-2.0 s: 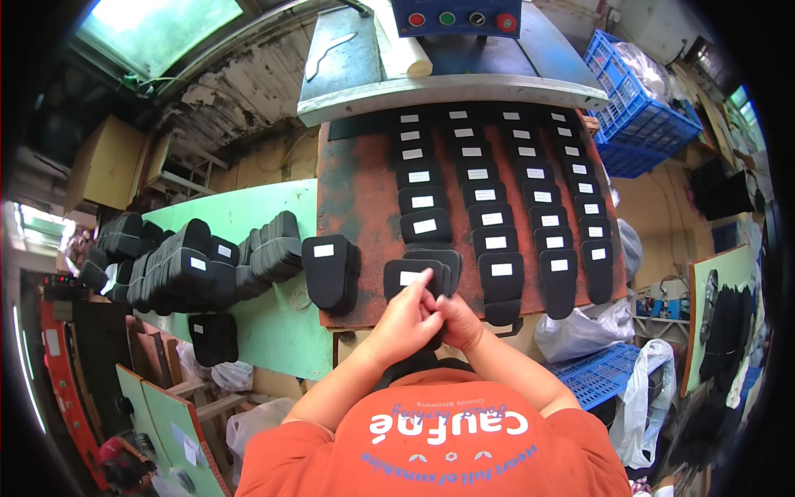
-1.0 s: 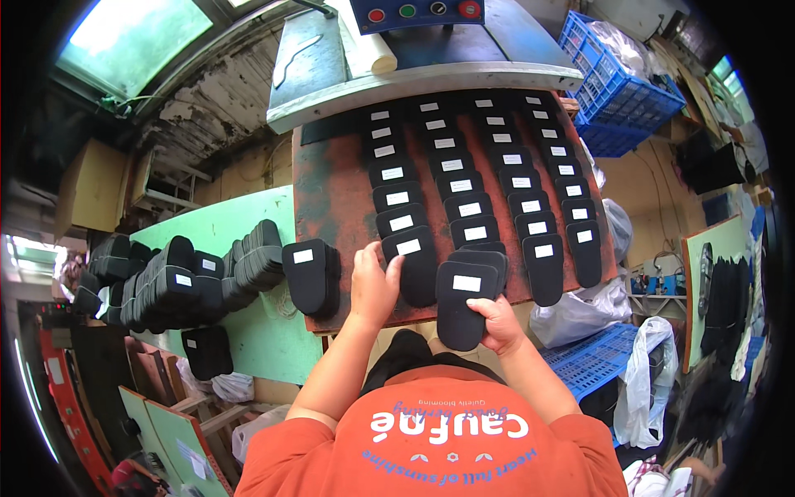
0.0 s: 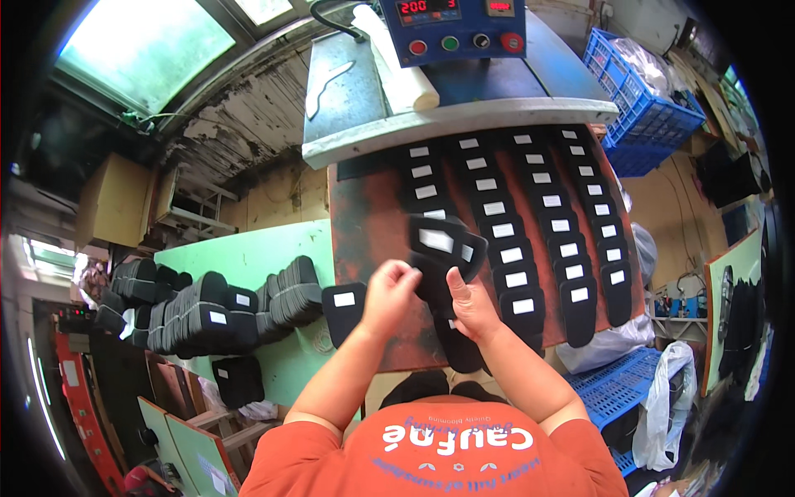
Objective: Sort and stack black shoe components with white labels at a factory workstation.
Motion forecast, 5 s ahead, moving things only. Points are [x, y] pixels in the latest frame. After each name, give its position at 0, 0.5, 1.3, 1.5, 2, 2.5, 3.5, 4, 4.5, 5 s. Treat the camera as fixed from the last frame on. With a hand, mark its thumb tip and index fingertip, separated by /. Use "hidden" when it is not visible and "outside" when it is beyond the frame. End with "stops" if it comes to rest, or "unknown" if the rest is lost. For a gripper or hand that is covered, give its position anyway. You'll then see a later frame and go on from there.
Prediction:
black labelled shoe piece: [437, 246] [371, 189] [361, 169] stops
black labelled shoe piece: hidden [432, 250] [385, 231] [365, 207] [373, 207] [374, 206] [365, 191] stops
small stack of black shoe pieces: [345, 313] [345, 313] [345, 313] [345, 313] [349, 322] [352, 331] [405, 287] [411, 281] [425, 280] [437, 289]
black labelled shoe piece: hidden hidden hidden hidden hidden hidden hidden [373, 227] [372, 206] [372, 206]
black labelled shoe piece: hidden hidden hidden hidden hidden hidden hidden hidden [380, 249] [377, 227]
left hand: [415, 271]/[411, 274] [356, 193]/[353, 197] [374, 206]/[375, 201] [348, 183]/[344, 178] [351, 190]/[344, 174] [372, 212]/[360, 188] [384, 271]/[379, 269] [354, 212]/[352, 214] [361, 231]/[360, 221] [360, 253]/[355, 242]
right hand: [449, 268]/[438, 257] [426, 253]/[417, 245] [382, 250]/[384, 239] [353, 320]/[372, 282] [368, 345]/[381, 294] [369, 351]/[373, 327] [399, 306]/[393, 278] [421, 288]/[406, 273] [452, 266]/[414, 268] [467, 274]/[422, 280]

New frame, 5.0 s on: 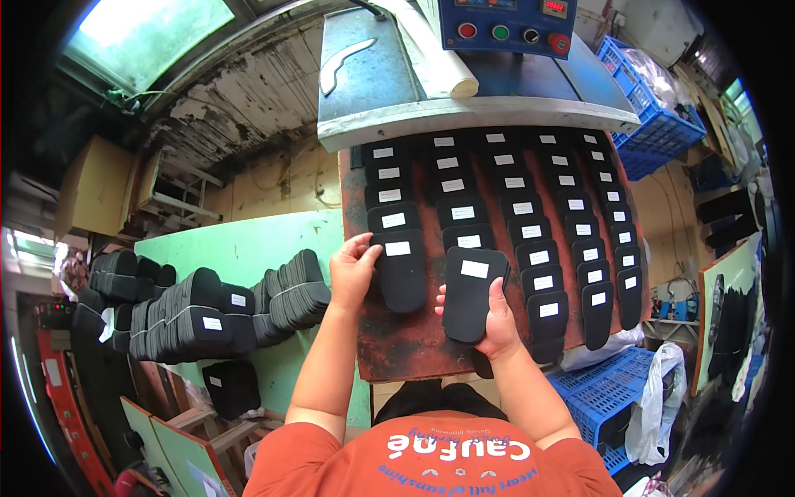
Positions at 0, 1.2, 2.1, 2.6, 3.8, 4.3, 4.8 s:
red sliding press tray: [499, 236] [499, 236] [502, 236] [493, 170] [480, 157] hidden hidden
small stack of black shoe pieces: [473, 293] [464, 346] hidden hidden hidden hidden hidden
black labelled shoe piece: hidden [405, 325] [393, 222] stops
thick bundle of black shoe pieces: [199, 314] [199, 314] [199, 314] [199, 314] [274, 383] [398, 369] [390, 369]
rubber band: hidden [196, 299] [196, 299] [196, 299] [275, 372] [370, 325] [425, 387]
left hand: [378, 248]/[372, 235] [380, 308]/[371, 303] [361, 359]/[349, 352] [218, 395]/[208, 403] [285, 422]/[248, 405] [386, 399]/[370, 393] [425, 437]/[413, 437]
right hand: [502, 278]/[452, 281] [464, 330]/[447, 326] [531, 347]/[523, 353] [530, 222]/[524, 229] [484, 173]/[475, 191] [398, 361]/[378, 302] [394, 352]/[379, 344]

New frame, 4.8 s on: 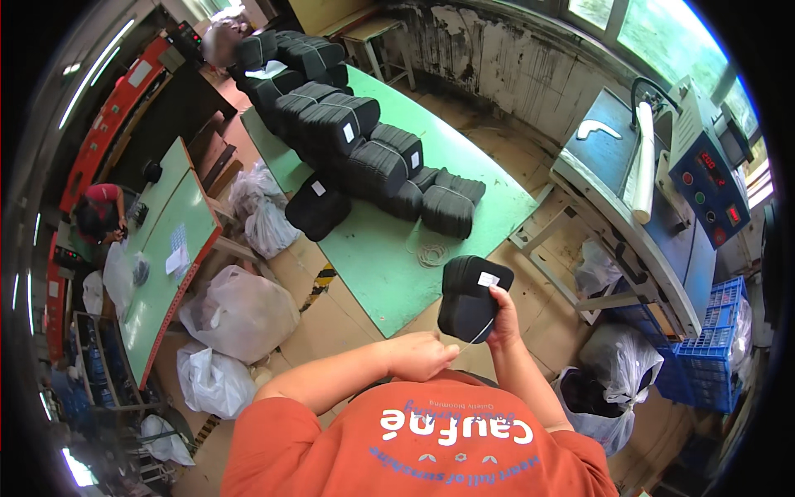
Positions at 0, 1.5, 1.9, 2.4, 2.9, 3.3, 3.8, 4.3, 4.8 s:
red sliding press tray: hidden hidden [604, 253] [596, 269] [580, 307] [569, 315] stops
thick bundle of black shoe pieces: [472, 298] [376, 239] stops
rubber band: [476, 335] hidden [434, 303] [518, 289] [602, 270] hidden hidden hidden hidden
loose pile of black shoe pieces: hidden hidden hidden hidden hidden hidden [559, 369] [567, 372] [584, 357]
left hand: [446, 369]/[437, 361] [387, 252]/[390, 257] [450, 305]/[463, 284] [537, 317]/[553, 309] [613, 298]/[614, 287] [604, 323]/[598, 320] [595, 320]/[596, 316] [587, 343]/[590, 337] [590, 330]/[596, 325]
right hand: [489, 289]/[476, 277] [515, 267]/[508, 270] [634, 288]/[623, 273] [601, 334]/[592, 319] [561, 393]/[556, 378] [539, 404]/[540, 395] [539, 403]/[536, 407] [550, 394]/[555, 403] [553, 393]/[562, 398]

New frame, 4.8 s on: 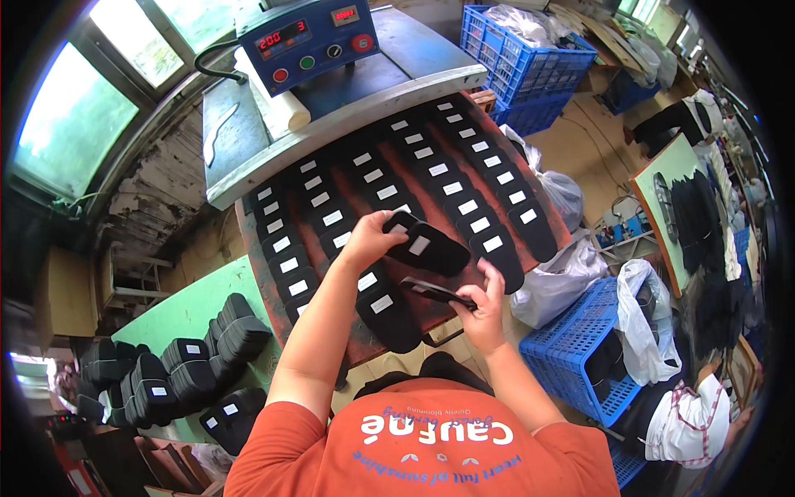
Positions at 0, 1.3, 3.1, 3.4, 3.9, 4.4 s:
loose pile of black shoe pieces: [429, 255] [335, 253] [319, 278] [323, 288] [340, 288] [338, 287]
left hand: [403, 237]/[404, 225] [310, 225]/[316, 221] [253, 283]/[289, 266] [262, 261]/[294, 236] [277, 273]/[312, 256] [286, 271]/[314, 259]
right hand: [453, 302]/[462, 296] [358, 275]/[356, 253] [350, 312]/[340, 268] [371, 316]/[337, 264] [391, 316]/[377, 266] [393, 295]/[389, 273]

